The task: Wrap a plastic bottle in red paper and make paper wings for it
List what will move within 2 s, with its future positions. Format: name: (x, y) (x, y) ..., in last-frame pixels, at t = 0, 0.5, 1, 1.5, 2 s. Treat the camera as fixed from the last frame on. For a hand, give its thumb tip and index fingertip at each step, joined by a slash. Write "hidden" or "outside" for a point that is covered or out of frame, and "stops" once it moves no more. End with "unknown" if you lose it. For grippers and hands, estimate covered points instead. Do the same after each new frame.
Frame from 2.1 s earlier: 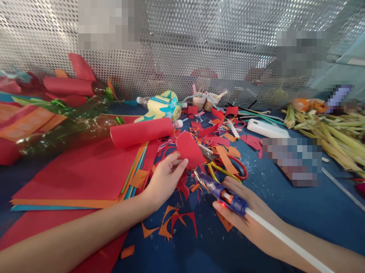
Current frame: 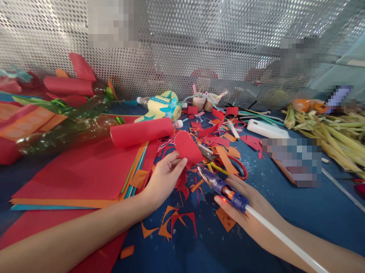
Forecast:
blue hot glue gun: (225, 190) (224, 191) (223, 194) (227, 186) (230, 180)
right hand: (223, 193)/(220, 198) (223, 193)/(220, 199) (221, 198)/(220, 203) (224, 189)/(220, 196) (225, 186)/(221, 189)

